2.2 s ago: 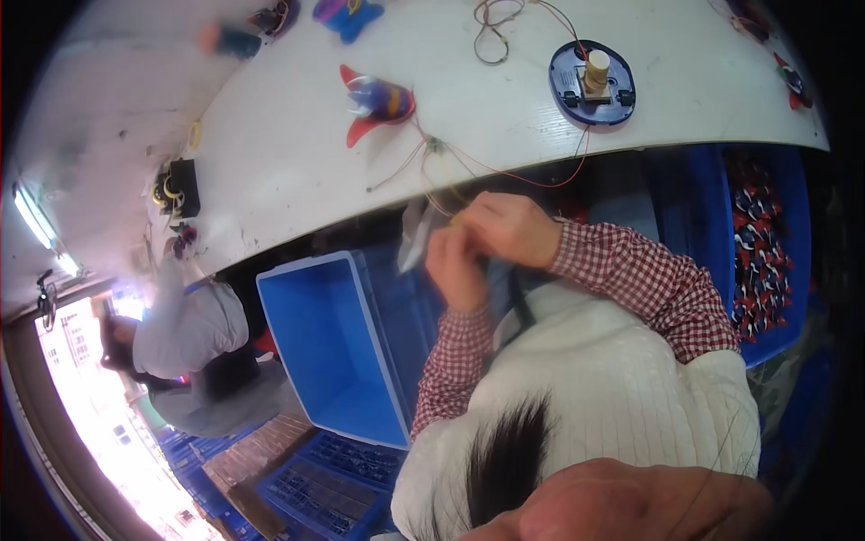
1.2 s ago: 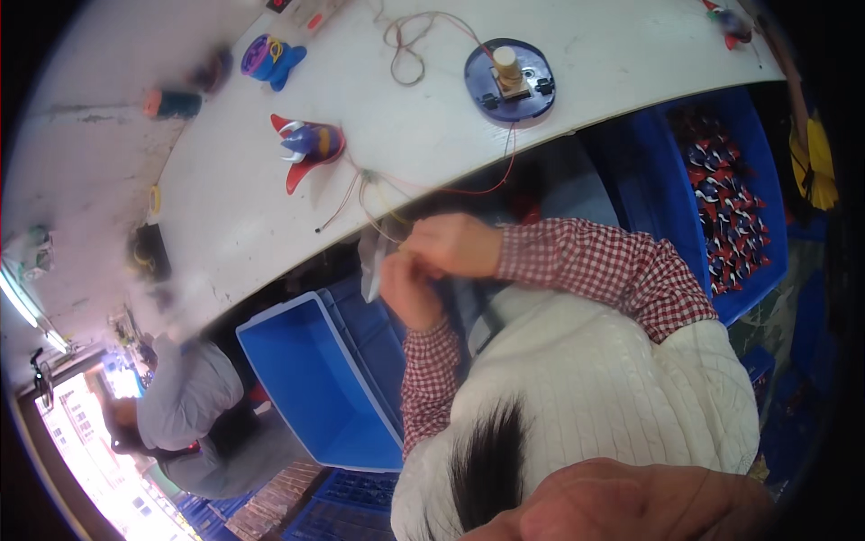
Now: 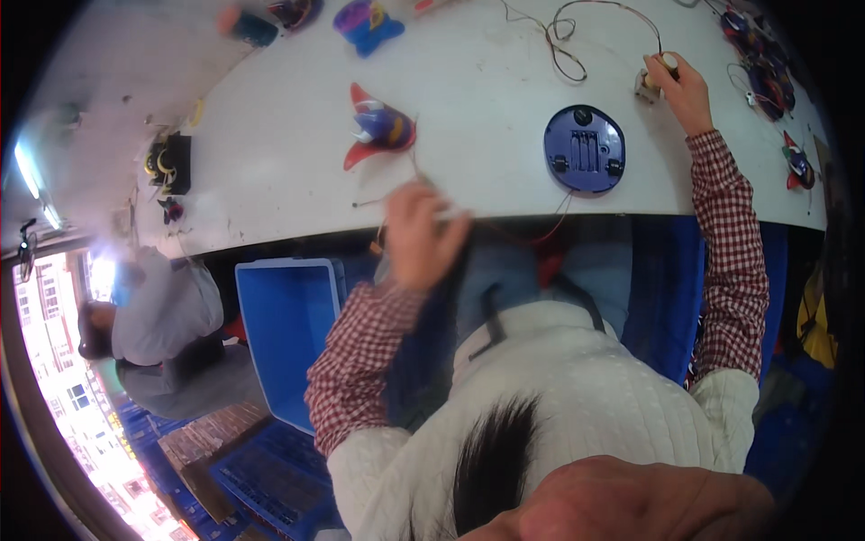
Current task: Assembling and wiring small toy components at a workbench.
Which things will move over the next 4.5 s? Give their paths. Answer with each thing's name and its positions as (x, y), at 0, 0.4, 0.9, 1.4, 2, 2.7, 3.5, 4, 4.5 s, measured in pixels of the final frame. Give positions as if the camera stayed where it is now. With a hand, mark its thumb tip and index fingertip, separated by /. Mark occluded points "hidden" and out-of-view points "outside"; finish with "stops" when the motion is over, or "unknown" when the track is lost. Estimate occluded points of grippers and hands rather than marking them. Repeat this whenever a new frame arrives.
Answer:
purple horned toy head with red collar: (381, 127) (369, 125) (374, 136) (566, 136) (422, 126) (210, 200) (208, 214) stops
round purple toy base: (584, 149) (584, 149) (584, 149) (592, 158) (469, 150) (211, 207) (213, 188) stops
purple horned toy head with red collar: hidden hidden hidden hidden hidden hidden (757, 76) (757, 76) (737, 72)
round purple toy base: hidden hidden hidden hidden hidden hidden (759, 86) (759, 86) (738, 96)
small green circuit board with wires: (422, 181) (422, 181) (443, 166) (588, 165) (495, 150) hidden hidden hidden hidden
left hand: (464, 216)/(449, 205) (398, 141)/(375, 139) (389, 138)/(384, 120) (571, 160)/(565, 130) (423, 139)/(419, 107) (203, 198)/(204, 216) (504, 127)/(521, 110) (741, 109)/(744, 89) (751, 105)/(729, 65)
right hand: (649, 63)/(653, 60) (483, 176)/(481, 144) (450, 176)/(458, 170) (599, 109)/(603, 105) (479, 101)/(471, 78) (440, 157)/(445, 145) (765, 109)/(764, 108) (759, 103)/(758, 104) (756, 110)/(753, 103)

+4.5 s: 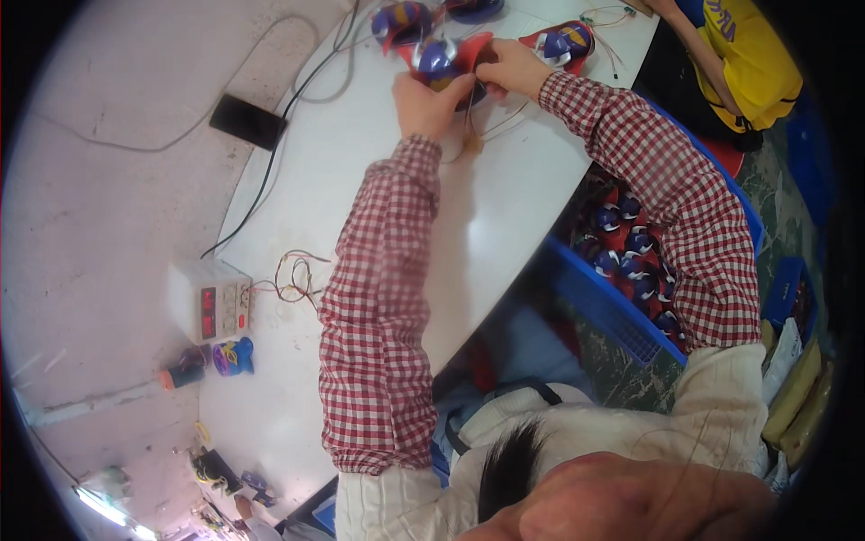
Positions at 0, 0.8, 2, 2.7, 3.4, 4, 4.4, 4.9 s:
wired test plug with tan handle: (361, 254) (361, 254) (361, 254) (361, 254) (360, 268) (351, 359) (369, 376) (367, 371)
purple horned toy head with red collar: (441, 61) (171, 424) (283, 408) (286, 424) stops
round purple toy base: (459, 87) (508, 38) (365, 359) (379, 366) (372, 367) (378, 366) (374, 364) (371, 365)
small green circuit board with wires: hidden (310, 348) (326, 420) (328, 431) stops
left hand: (468, 85)/(422, 77) (237, 496)/(141, 400) (300, 411)/(287, 405) (368, 389)/(350, 376) (345, 369)/(340, 357) (350, 367)/(345, 356) (352, 362)/(348, 356) (355, 357)/(352, 360)
right hand: (480, 75)/(475, 69) (566, 18)/(560, 21) (397, 357)/(417, 357) (405, 290)/(400, 277) (363, 272)/(358, 259) (358, 360)/(347, 345) (375, 374)/(362, 372) (371, 366)/(364, 365)

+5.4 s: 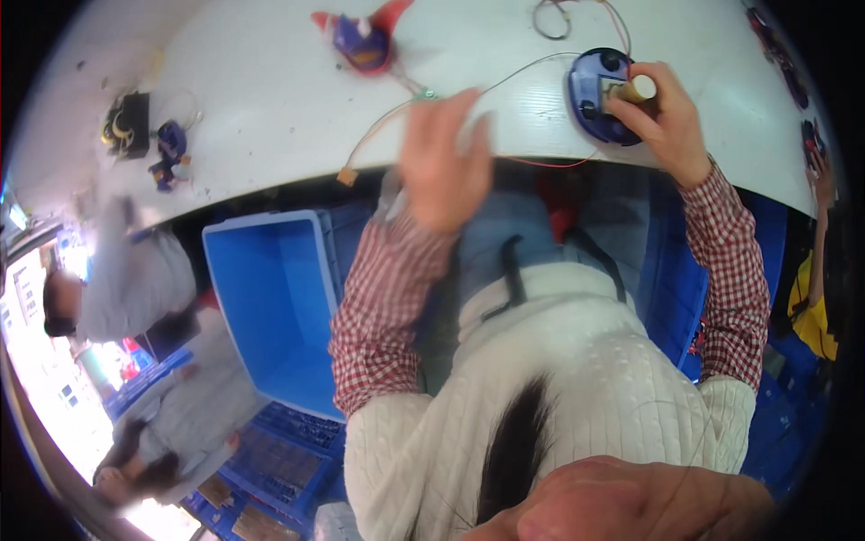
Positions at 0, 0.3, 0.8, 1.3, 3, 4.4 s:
small green circuit board with wires: (426, 96) (433, 94) (436, 93) (429, 88) (432, 73) (444, 79)
left hand: (482, 122)/(474, 93) (332, 191)/(337, 182) (385, 204)/(395, 199) (399, 198)/(401, 187) unknown
right hand: (629, 103)/(635, 81) (561, 218)/(554, 198) (395, 195)/(382, 184) (429, 83)/(432, 71) (438, 68)/(446, 61) (519, 203)/(511, 186)

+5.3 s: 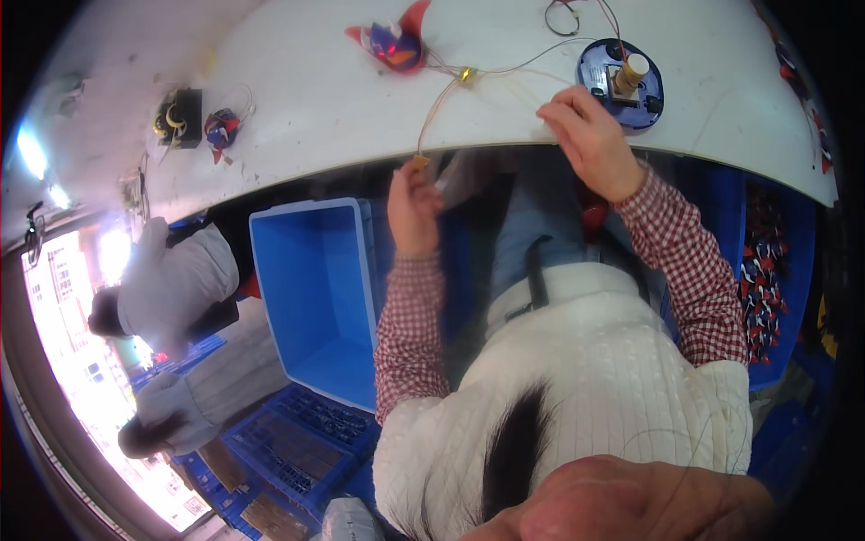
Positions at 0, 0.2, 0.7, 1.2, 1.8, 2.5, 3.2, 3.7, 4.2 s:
wired test plug with tan handle: (629, 77) (629, 77) (629, 77) (629, 77) (629, 77) (623, 79) (677, 34) stops
purple horned toy head with red collar: (396, 46) (396, 46) (396, 46) (396, 46) (396, 46) (396, 46) (396, 46) (394, 36) (414, 28)
small green circuit board with wires: (466, 76) (470, 77) (472, 66) (478, 65) (479, 65) (475, 67) (473, 64) (472, 61) (510, 42)
left hand: (403, 175)/(416, 168) (411, 160)/(423, 154) (463, 153)/(469, 147) (479, 156)/(482, 152) (476, 153)/(479, 148) (621, 135)/(589, 50) (566, 92)/(508, 35) (438, 43)/(385, 36) (439, 42)/(413, 27)
right hand: (554, 127)/(543, 112) (553, 110)/(544, 96) (544, 155)/(534, 138) (503, 164)/(500, 156) (497, 162)/(495, 154) (634, 96)/(647, 74) (669, 21)/(672, 16) (489, 61)/(491, 37) (519, 55)/(517, 46)

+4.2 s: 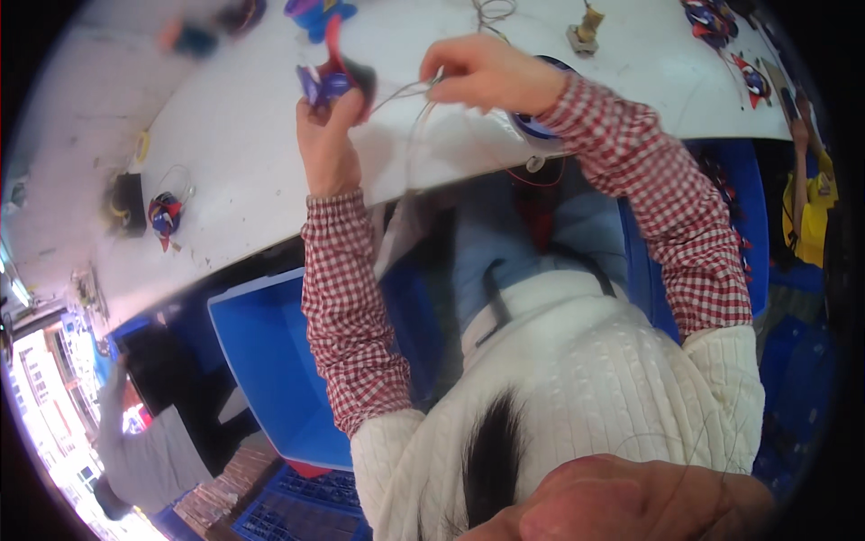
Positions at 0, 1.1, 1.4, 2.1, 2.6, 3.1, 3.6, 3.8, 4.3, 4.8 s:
purple horned toy head with red collar: (335, 87) (329, 137) (170, 206) (179, 186) stops
round purple toy base: (545, 100) (379, 163) (188, 200) (190, 184) (183, 204) stops
left hand: (361, 97)/(333, 85) (363, 175)/(298, 157) (197, 194)/(169, 206) (198, 200)/(180, 215) (542, 270)/(553, 254) (528, 246)/(533, 232) (509, 224)/(509, 216) (465, 158)/(461, 139) (248, 81)/(235, 90) (284, 32)/(251, 51)
right hand: (442, 94)/(438, 84) (421, 121)/(385, 85) (506, 173)/(496, 158) (545, 262)/(545, 252) (604, 248)/(604, 236) (711, 238)/(708, 234) (619, 180)/(609, 178) (623, 193)/(614, 192) (572, 212)/(565, 215) (573, 216)/(570, 219)

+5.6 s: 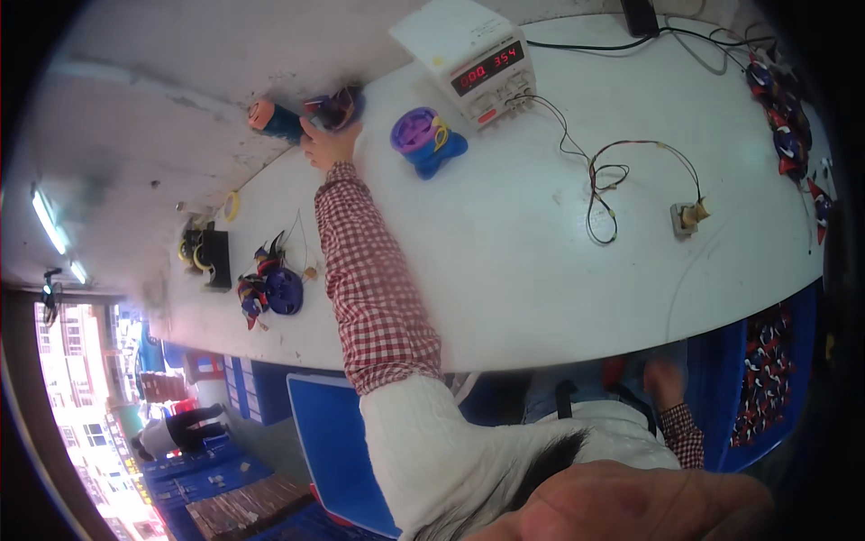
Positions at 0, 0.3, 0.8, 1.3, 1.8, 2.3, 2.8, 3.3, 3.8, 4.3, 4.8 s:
purple and red toy with wires wrapped around it: (335, 110) (327, 113) (301, 130) (286, 170) (662, 427) (656, 420) (685, 387) (663, 328) (646, 355) (652, 333) (649, 285)
left hand: (348, 127)/(303, 129) (349, 123)/(326, 101) (316, 130)/(304, 121) (279, 190)/(267, 172) (600, 410)/(623, 398) (591, 414)/(624, 405) (593, 414)/(626, 401) (476, 432)/(479, 415) (486, 356)/(479, 341) (474, 343)/(459, 335) (663, 369)/(686, 353)
right hand: (653, 363)/(651, 362) (650, 381)/(648, 379) (628, 391)/(625, 386) (629, 378)/(622, 380) (680, 431)/(656, 397) (673, 409)/(652, 383) (687, 355)/(669, 349) (668, 302)/(657, 294) (668, 322)/(654, 317) (665, 301)/(653, 305) (653, 257)/(640, 254)

